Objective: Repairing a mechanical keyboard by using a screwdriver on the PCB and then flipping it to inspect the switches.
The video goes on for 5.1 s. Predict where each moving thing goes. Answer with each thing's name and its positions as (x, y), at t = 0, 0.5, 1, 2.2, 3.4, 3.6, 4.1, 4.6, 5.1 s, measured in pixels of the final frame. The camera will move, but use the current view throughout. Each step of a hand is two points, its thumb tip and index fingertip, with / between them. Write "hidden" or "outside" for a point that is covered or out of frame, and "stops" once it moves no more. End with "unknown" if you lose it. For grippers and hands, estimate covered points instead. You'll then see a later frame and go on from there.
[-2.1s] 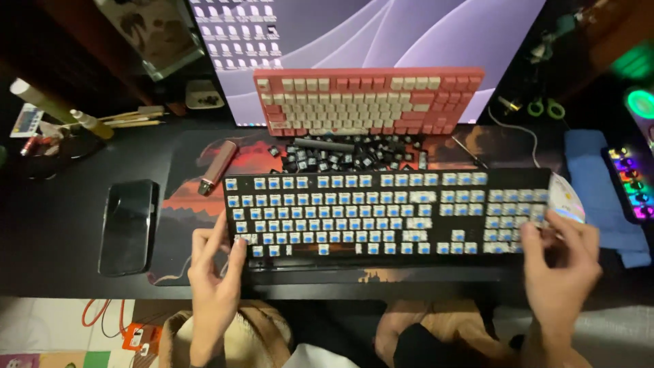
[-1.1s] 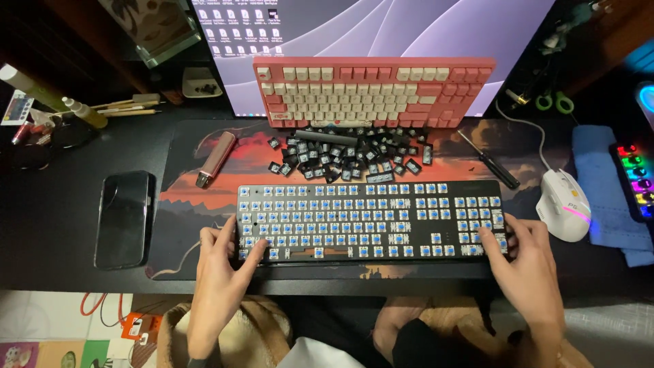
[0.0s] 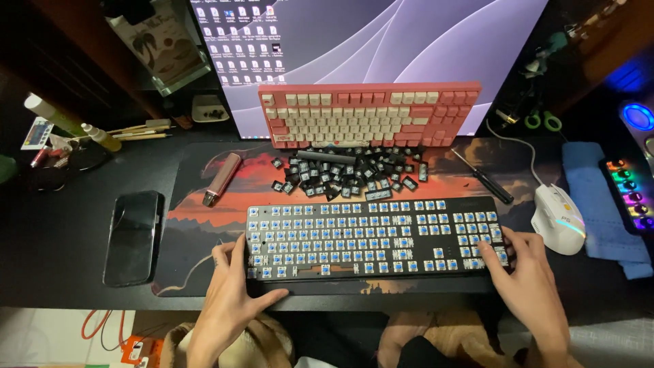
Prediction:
left hand: (286, 290)/(250, 236) (279, 283)/(250, 233) (279, 283)/(253, 230) (255, 238)/(250, 216) (257, 241)/(245, 220) stops
right hand: (485, 246)/(500, 230) (485, 246)/(500, 228) (491, 248)/(498, 235) (545, 224)/(568, 192) (549, 239)/(561, 209) stops

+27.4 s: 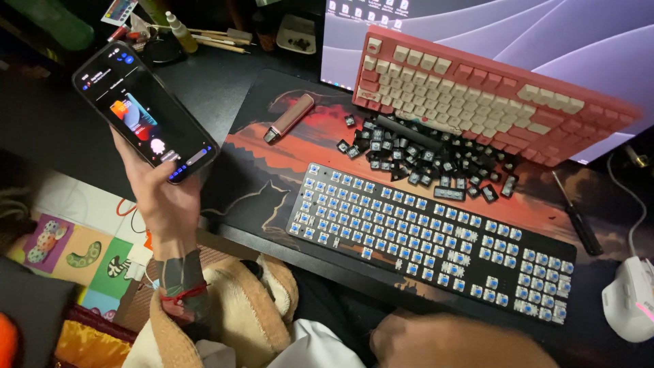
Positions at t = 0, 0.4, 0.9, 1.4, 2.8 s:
black smartphone: (145, 112) (174, 110) (192, 118) (190, 122) (190, 125)
left hand: (176, 162)/(120, 107) (194, 172)/(147, 108) (210, 175)/(156, 113) (212, 181)/(158, 112) (213, 175)/(156, 120)
right hand: outside (248, 158)/(245, 112) (238, 155)/(227, 112) (234, 169)/(229, 118) (233, 171)/(229, 121)

